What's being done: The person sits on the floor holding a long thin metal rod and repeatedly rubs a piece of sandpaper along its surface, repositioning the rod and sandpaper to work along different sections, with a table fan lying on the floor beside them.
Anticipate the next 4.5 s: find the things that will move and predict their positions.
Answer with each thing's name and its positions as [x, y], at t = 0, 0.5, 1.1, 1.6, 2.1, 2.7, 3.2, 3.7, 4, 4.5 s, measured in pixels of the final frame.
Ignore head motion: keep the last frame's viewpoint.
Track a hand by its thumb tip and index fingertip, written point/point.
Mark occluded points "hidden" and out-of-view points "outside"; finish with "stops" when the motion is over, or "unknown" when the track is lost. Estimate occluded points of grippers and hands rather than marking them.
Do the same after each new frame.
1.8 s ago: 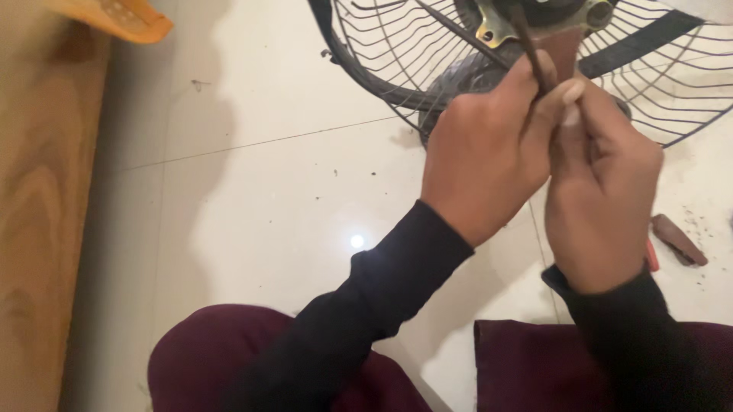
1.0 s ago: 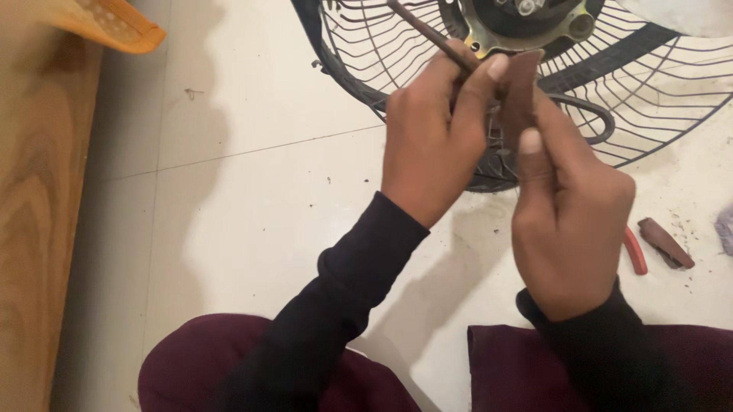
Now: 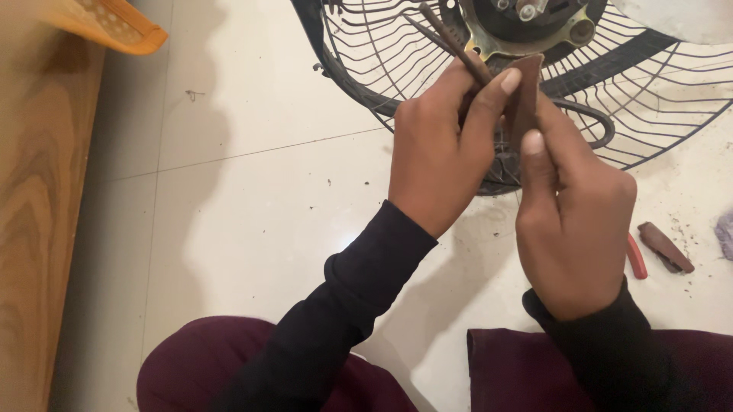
thin straight metal rod: [467, 59] [475, 63] [486, 85] [478, 83] [479, 78] [439, 82] [474, 99] [466, 99] [477, 101] [453, 105]
flat reddish-brown sandpaper piece: [523, 97] [522, 99] [519, 96] [515, 92] [522, 104] [494, 125] [515, 95] [512, 88] [517, 90] [500, 92]
left hand: [509, 78]/[500, 92] [513, 84]/[510, 84] [522, 100]/[510, 108] [521, 95]/[512, 101] [506, 85]/[495, 98] [481, 86]/[473, 118] [506, 106]/[493, 122] [505, 85]/[492, 105] [510, 96]/[497, 111] [490, 91]/[483, 115]
right hand: [532, 133]/[527, 84] [533, 129]/[528, 79] [532, 141]/[529, 99] [533, 137]/[533, 95] [524, 138]/[519, 102] [499, 161]/[506, 103] [521, 145]/[523, 99] [517, 138]/[518, 95] [525, 137]/[522, 95] [512, 149]/[514, 98]

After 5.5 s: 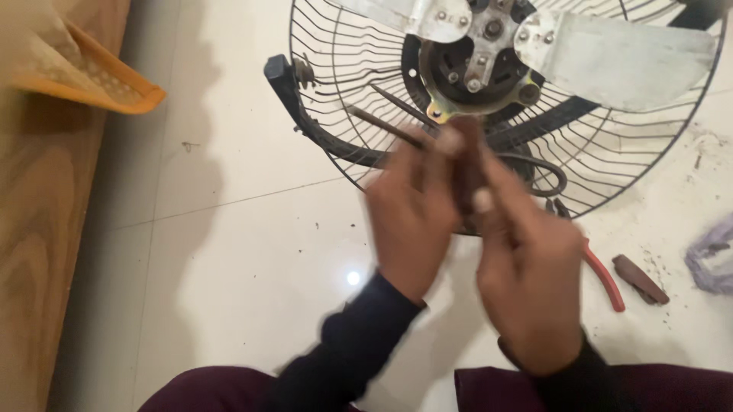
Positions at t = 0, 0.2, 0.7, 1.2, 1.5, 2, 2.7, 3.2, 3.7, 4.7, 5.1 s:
thin straight metal rod: [407, 136] [406, 156] [387, 138] [419, 158] [407, 152] [435, 165] [499, 156] [475, 153] [476, 161] [429, 156] [448, 163]
flat reddish-brown sandpaper piece: [466, 154] [461, 179] [510, 161] [501, 171] [495, 169] [491, 169] [486, 171] [461, 161] [455, 165] [460, 170] [461, 147]
left hand: [451, 131]/[443, 152] [439, 144]/[435, 170] [426, 134]/[438, 164] [421, 139]/[441, 185] [425, 138]/[429, 190] [468, 166]/[462, 215] [478, 188]/[501, 185] [445, 172]/[461, 162] [393, 162]/[460, 145] [442, 164]/[459, 149] [442, 146]/[452, 155]
right hand: [479, 191]/[479, 135] [469, 202]/[462, 160] [545, 177]/[512, 151] [542, 183]/[506, 163] [524, 193]/[541, 126] [486, 200]/[486, 181] [506, 185]/[497, 176] [507, 183]/[512, 178] [495, 196]/[497, 169] [458, 218]/[461, 211] [476, 210]/[475, 208]

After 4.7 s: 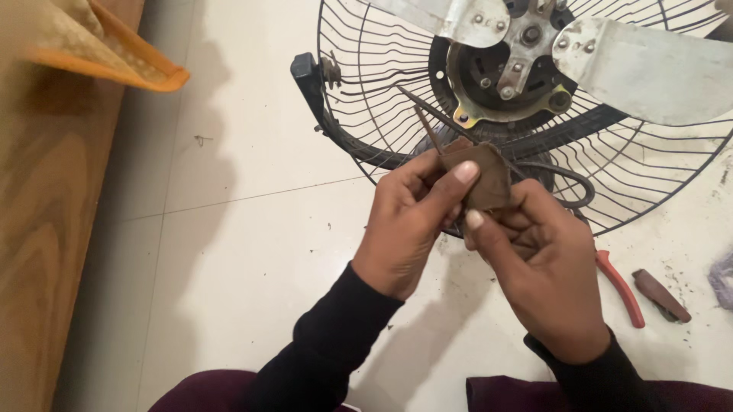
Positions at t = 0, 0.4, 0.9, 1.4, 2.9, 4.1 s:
thin straight metal rod: [447, 160] [466, 168] [449, 167] [453, 173] [463, 171] [452, 176]
flat reddish-brown sandpaper piece: [479, 176] [481, 152] [474, 161] [488, 178] [498, 178] [474, 173]
left hand: [461, 169]/[477, 154] [462, 151]/[471, 160] [465, 138]/[474, 165] [473, 146]/[482, 168] [473, 157]/[489, 151] [456, 161]/[483, 173]
right hand: [474, 224]/[477, 217] [493, 217]/[492, 214] [482, 229]/[478, 223] [492, 232]/[488, 230] [500, 237]/[499, 233] [490, 243]/[485, 230]

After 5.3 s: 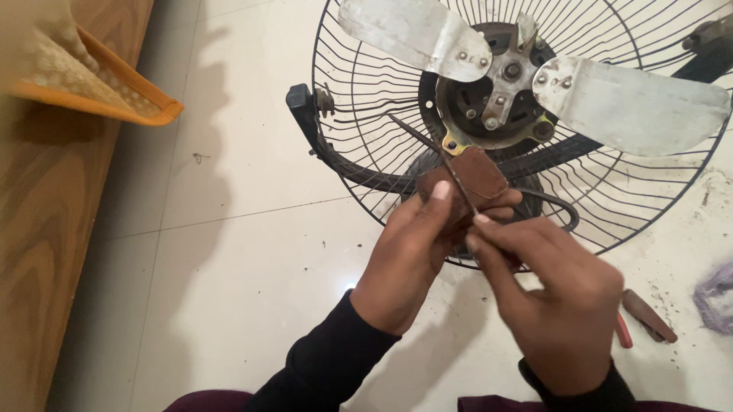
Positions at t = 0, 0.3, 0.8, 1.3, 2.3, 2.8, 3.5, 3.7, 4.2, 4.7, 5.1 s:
thin straight metal rod: [460, 189] [431, 192] [437, 211] [472, 201] [436, 209] [447, 200] [457, 214] [466, 207] [469, 204] [447, 211] [449, 211]
flat reddish-brown sandpaper piece: [466, 183] [469, 181] [467, 185] [490, 197] [463, 179] [479, 201] [478, 200] [482, 208] [464, 211] [461, 200] [465, 195]
left hand: [440, 180]/[493, 174] [424, 174]/[493, 174] [422, 176]/[490, 169] [441, 178]/[498, 182] [425, 192]/[481, 196] [429, 204]/[482, 203] [431, 205]/[484, 221] [443, 205]/[487, 215] [452, 227]/[479, 225] [437, 214]/[478, 241] [441, 212]/[480, 215]
right hand: [480, 244]/[487, 223] [456, 254]/[462, 235] [452, 253]/[462, 236] [478, 244]/[489, 231] [466, 259]/[473, 251] [462, 254]/[466, 244] [472, 247]/[475, 233] [477, 249]/[483, 240] [480, 243]/[485, 230] [467, 254]/[475, 245] [462, 251]/[471, 240]

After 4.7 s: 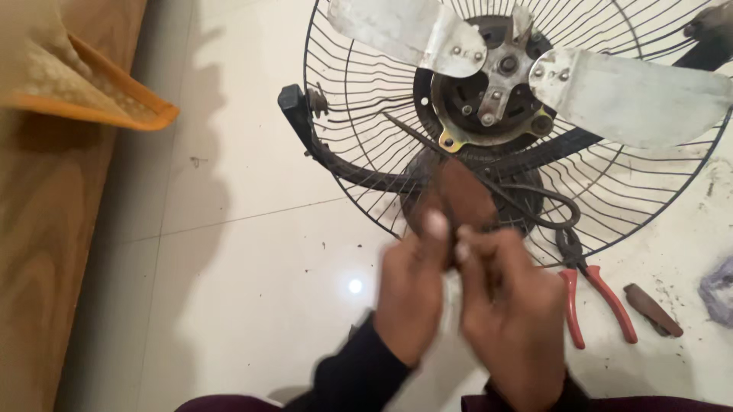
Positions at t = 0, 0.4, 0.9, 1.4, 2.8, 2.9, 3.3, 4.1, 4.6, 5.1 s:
thin straight metal rod: [447, 208] [449, 208] [480, 190] [470, 197] [477, 210] [475, 212] [447, 204] [448, 196] [448, 190] [455, 211]
flat reddish-brown sandpaper piece: [460, 197] [464, 192] [486, 205] [473, 198] [474, 196] [473, 196] [465, 203] [469, 199] [471, 201] [454, 179]
left hand: [437, 212]/[479, 238] [440, 210]/[481, 211] [476, 218]/[509, 229] [443, 204]/[498, 223] [464, 227]/[490, 209] [465, 229]/[491, 211] [454, 218]/[474, 207] [455, 207]/[452, 225] [460, 210]/[460, 221] [448, 186]/[467, 190]
right hand: [468, 252]/[476, 242] [463, 249]/[471, 237] [493, 227]/[499, 216] [493, 236]/[489, 222] [514, 238]/[499, 228] [510, 239]/[498, 228] [482, 256]/[479, 245] [507, 241]/[480, 253] [482, 252]/[474, 263] [482, 263]/[488, 263]

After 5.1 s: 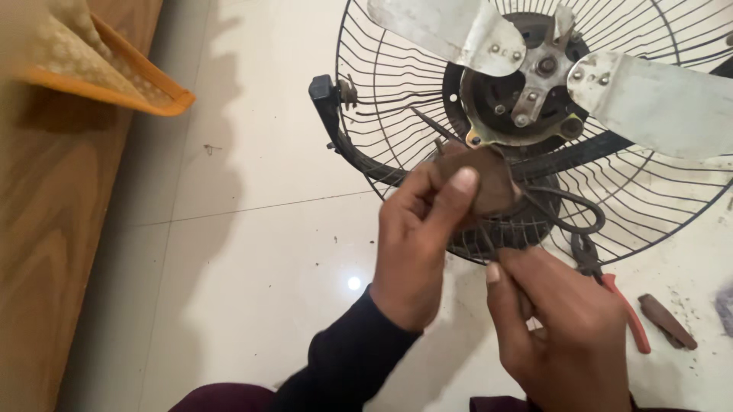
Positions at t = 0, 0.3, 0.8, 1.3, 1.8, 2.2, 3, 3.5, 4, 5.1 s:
thin straight metal rod: [472, 212] [482, 208] [470, 229] [457, 215] [458, 229] [464, 219] [480, 214] [510, 240] hidden [498, 251]
flat reddish-brown sandpaper piece: [476, 180] [500, 199] [477, 197] [477, 209] [463, 192] [476, 200] [353, 117] [460, 184] [530, 246] [520, 217]
left hand: [471, 186]/[489, 191] [489, 207]/[505, 200] [459, 205]/[470, 213] [471, 190]/[488, 200] [461, 185]/[483, 195] [459, 197]/[482, 198] [326, 109]/[381, 132] [451, 175]/[434, 205] [526, 237]/[505, 267] [472, 217]/[495, 262]
right hand: [497, 266]/[503, 265] [508, 267]/[515, 261] [475, 275]/[482, 279] [469, 274]/[481, 270] [478, 277]/[487, 283] [476, 279]/[486, 277] [529, 266]/[522, 285] [593, 236]/[592, 281] [559, 223]/[531, 266] [541, 237]/[523, 226]

